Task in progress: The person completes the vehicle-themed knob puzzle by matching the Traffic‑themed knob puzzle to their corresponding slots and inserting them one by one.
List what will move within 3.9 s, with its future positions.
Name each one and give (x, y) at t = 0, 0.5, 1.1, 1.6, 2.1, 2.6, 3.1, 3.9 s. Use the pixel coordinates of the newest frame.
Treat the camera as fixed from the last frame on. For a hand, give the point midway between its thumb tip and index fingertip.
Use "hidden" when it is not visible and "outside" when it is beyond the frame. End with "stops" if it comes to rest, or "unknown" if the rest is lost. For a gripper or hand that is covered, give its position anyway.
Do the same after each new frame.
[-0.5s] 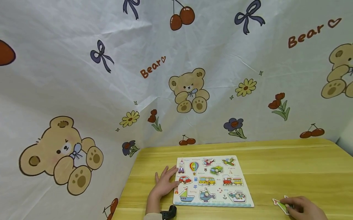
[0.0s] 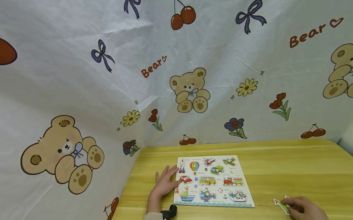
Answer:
sailboat puzzle piece: (283, 206) (271, 202) (243, 190) (222, 191) (207, 190) (192, 193) (186, 195) (183, 197)
right hand: (287, 208) (275, 202) (248, 192) (225, 192) (209, 190) (194, 195) (188, 197) (186, 198)

